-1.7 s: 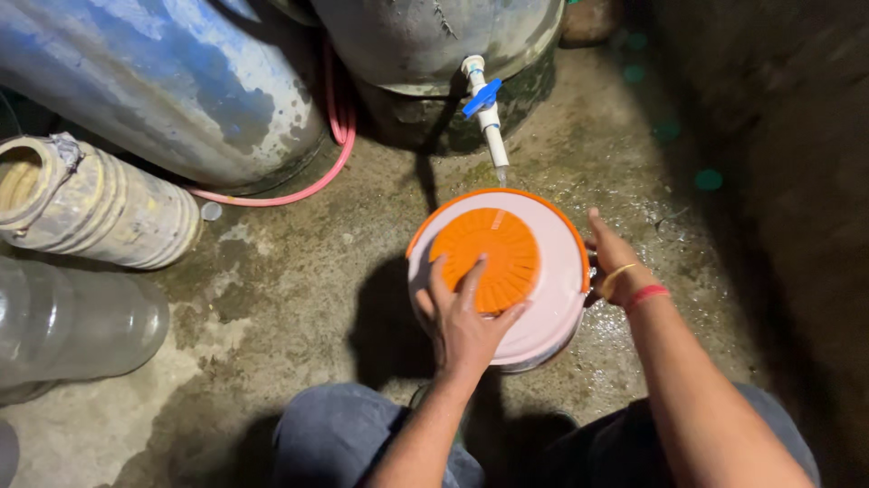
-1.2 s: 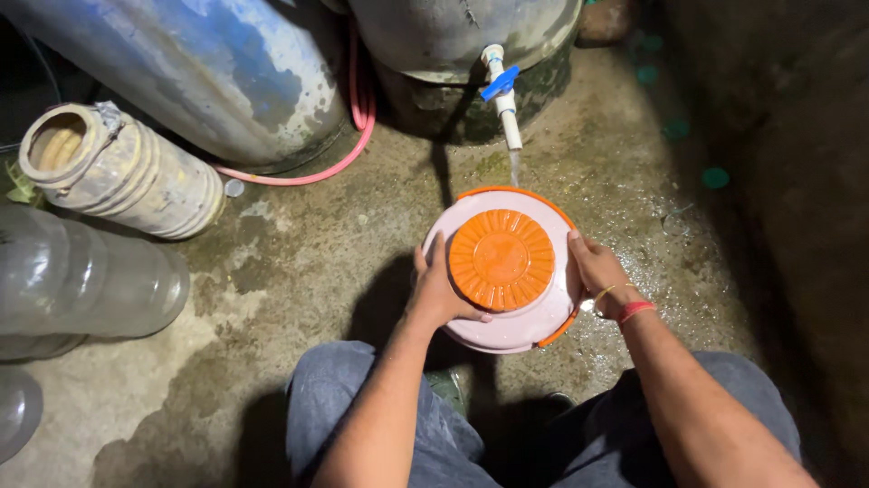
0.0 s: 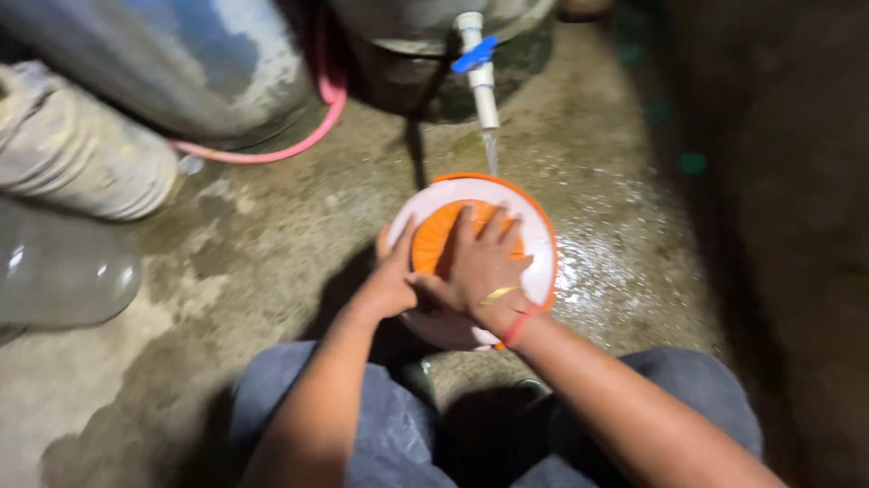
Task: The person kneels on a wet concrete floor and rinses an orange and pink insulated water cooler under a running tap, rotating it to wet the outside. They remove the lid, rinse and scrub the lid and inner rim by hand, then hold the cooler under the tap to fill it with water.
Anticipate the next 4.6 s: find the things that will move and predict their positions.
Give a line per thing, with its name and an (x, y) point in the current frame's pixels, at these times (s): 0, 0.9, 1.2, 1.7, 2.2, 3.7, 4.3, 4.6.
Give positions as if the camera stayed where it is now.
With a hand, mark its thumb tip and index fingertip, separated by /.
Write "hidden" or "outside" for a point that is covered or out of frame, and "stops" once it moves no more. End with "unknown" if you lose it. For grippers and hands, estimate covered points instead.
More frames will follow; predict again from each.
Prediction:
pink water cooler with orange handle: (470, 266) (448, 248) (459, 236) (474, 233) (474, 234) (455, 242) (472, 244) (479, 241)
round orange ribbed lid: (464, 249) (447, 227) (454, 218) (477, 211) (471, 215) (457, 224) (465, 227) (479, 226)
left hand: (415, 290)/(414, 218) (405, 281)/(393, 195) (417, 273)/(399, 189) (448, 267)/(434, 178) (433, 262)/(427, 195) (385, 227)/(397, 207) (433, 217)/(411, 242) (455, 202)/(442, 197)
right hand: (413, 282)/(470, 206) (477, 276)/(529, 215) (480, 263)/(538, 196) (504, 249)/(558, 194) (449, 251)/(517, 195) (486, 293)/(480, 192) (445, 234)/(510, 168) (446, 278)/(523, 211)

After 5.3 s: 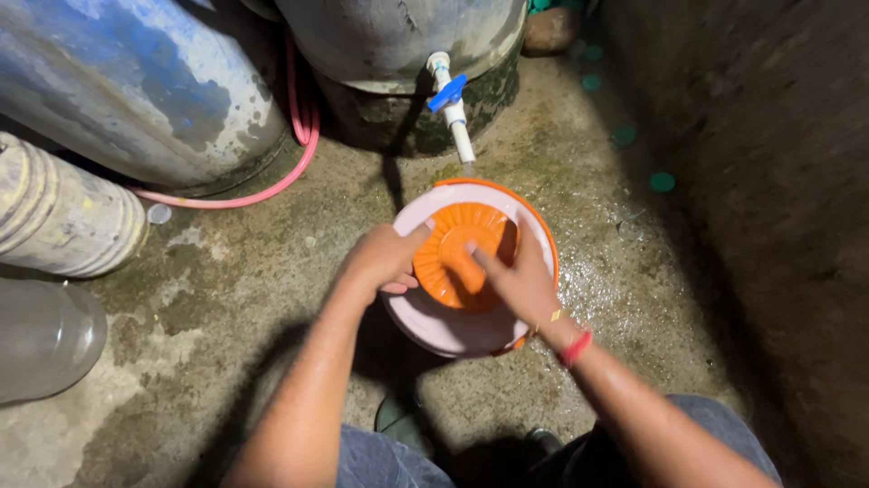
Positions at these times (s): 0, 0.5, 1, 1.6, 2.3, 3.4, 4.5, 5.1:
round orange ribbed lid: (466, 256) (462, 255) (459, 258) (456, 257) (467, 256) (471, 253) (477, 251) (499, 264)
left hand: (429, 227)/(419, 255) (437, 224)/(428, 232) (424, 234)/(401, 288) (416, 242)/(401, 289) (418, 213)/(402, 213) (432, 231)/(431, 228) (446, 217)/(436, 232) (432, 182)/(434, 197)
right hand: (471, 249)/(522, 211) (459, 270)/(518, 230) (466, 249)/(516, 217) (485, 226)/(522, 195) (489, 254)/(536, 235) (464, 285)/(533, 239) (513, 267)/(546, 223) (518, 256)/(516, 231)

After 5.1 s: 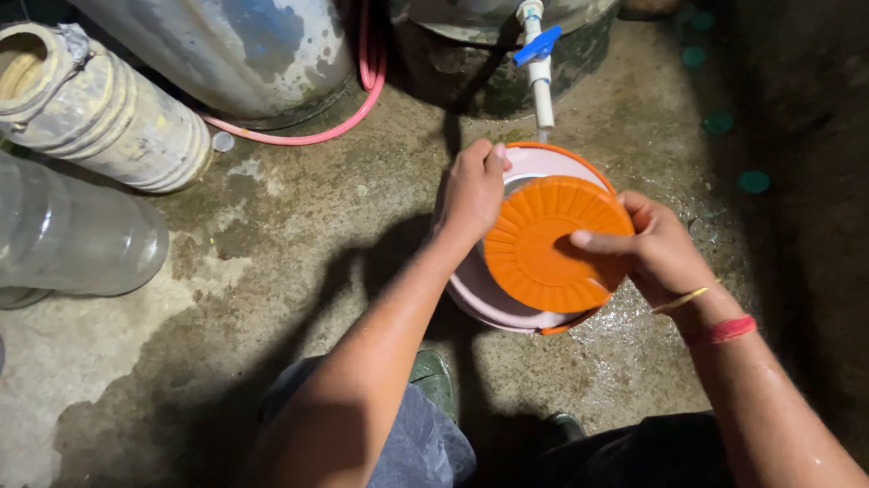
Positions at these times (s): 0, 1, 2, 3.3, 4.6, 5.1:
pink water cooler with orange handle: (523, 241) (394, 232) (317, 249) stops
round orange ribbed lid: (558, 244) (614, 213) (542, 189) (567, 185) (541, 199) (575, 193)
left hand: (500, 145)/(498, 163) (344, 181)/(353, 138) (507, 174)/(511, 188) (564, 200)/(563, 183) (493, 184)/(551, 181) (578, 186)/(587, 182)
right hand: (583, 239)/(583, 212) (649, 207)/(626, 200) (549, 216)/(532, 191) (572, 160)/(550, 185) (547, 167)/(577, 153) (584, 172)/(583, 176)

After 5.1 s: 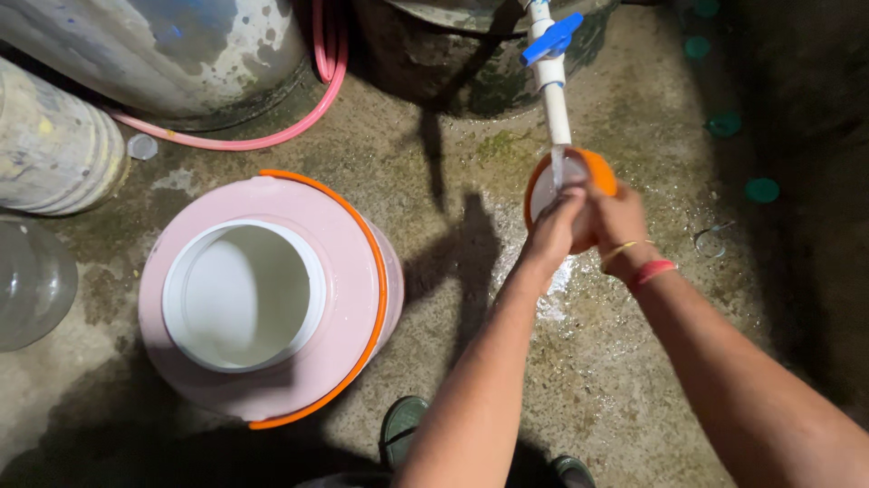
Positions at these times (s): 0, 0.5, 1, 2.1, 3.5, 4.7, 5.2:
round orange ribbed lid: (570, 199) (528, 225) (524, 221) (535, 232) (518, 218) (523, 239) (515, 228)
left hand: (576, 194)/(582, 186) (498, 204)/(502, 208) (495, 236)/(496, 232) (531, 333)/(509, 304) (517, 325)/(496, 298) (502, 226)/(502, 223) (506, 228)/(491, 218)
right hand: (582, 177)/(577, 180) (565, 207)/(585, 199) (530, 264)/(538, 224) (530, 259)/(553, 263) (530, 251)/(550, 246) (516, 236)/(528, 201) (518, 274)/(516, 207)

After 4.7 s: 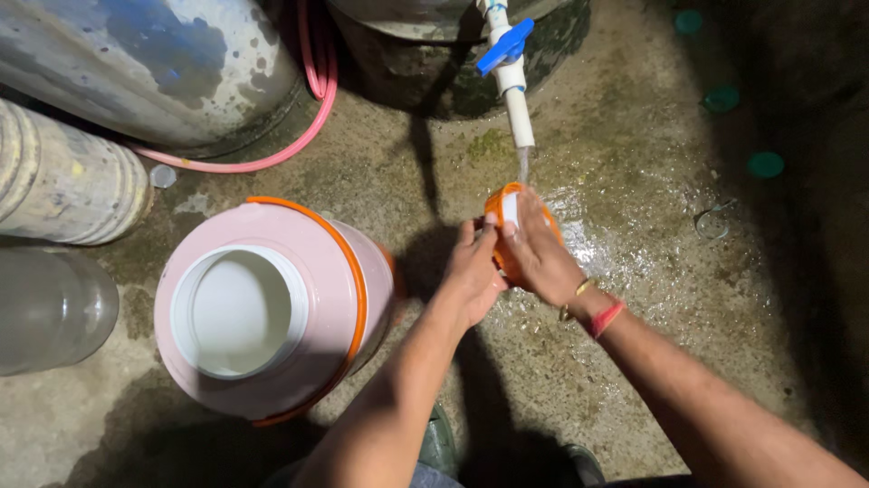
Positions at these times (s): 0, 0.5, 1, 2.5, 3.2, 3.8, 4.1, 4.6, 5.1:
round orange ribbed lid: (519, 233) (509, 223) (523, 215) (516, 213) (500, 221) (542, 205) (541, 209) (514, 208) (528, 225)
left hand: (496, 222)/(498, 219) (500, 224)/(488, 214) (484, 211)/(479, 200) (492, 225)/(488, 214) (480, 222)/(481, 215) (488, 206)/(487, 214) (494, 206)/(494, 214) (472, 198)/(472, 209) (491, 209)/(493, 212)
right hand: (509, 232)/(522, 195) (515, 268)/(508, 202) (529, 225)/(534, 208) (520, 267)/(497, 212) (516, 270)/(492, 213) (545, 232)/(530, 201) (553, 206)/(559, 180) (555, 194)/(528, 201) (544, 191)/(542, 184)

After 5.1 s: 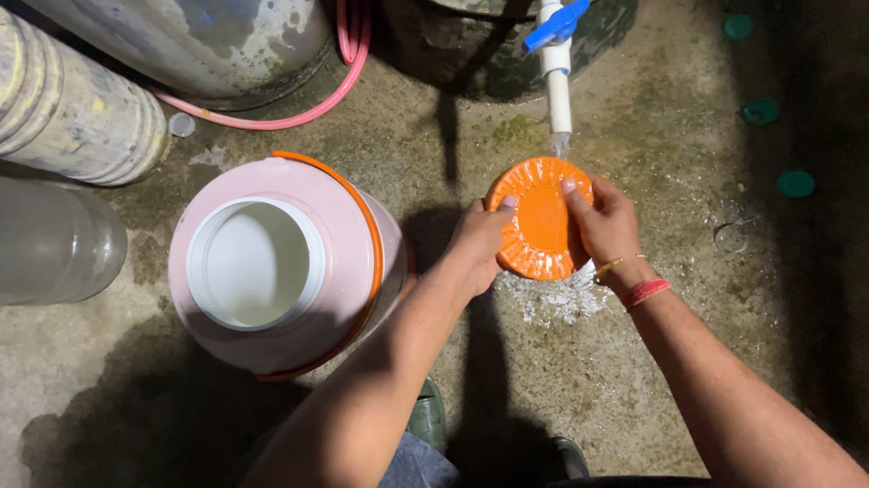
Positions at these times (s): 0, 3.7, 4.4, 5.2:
round orange ribbed lid: (546, 218) (624, 210) (536, 235) (541, 238)
left hand: (511, 198)/(511, 201) (608, 188)/(579, 177) (509, 202)/(502, 182) (521, 210)/(507, 182)
right hand: (568, 185)/(565, 178) (677, 183)/(673, 201) (607, 194)/(586, 228) (610, 213)/(587, 217)

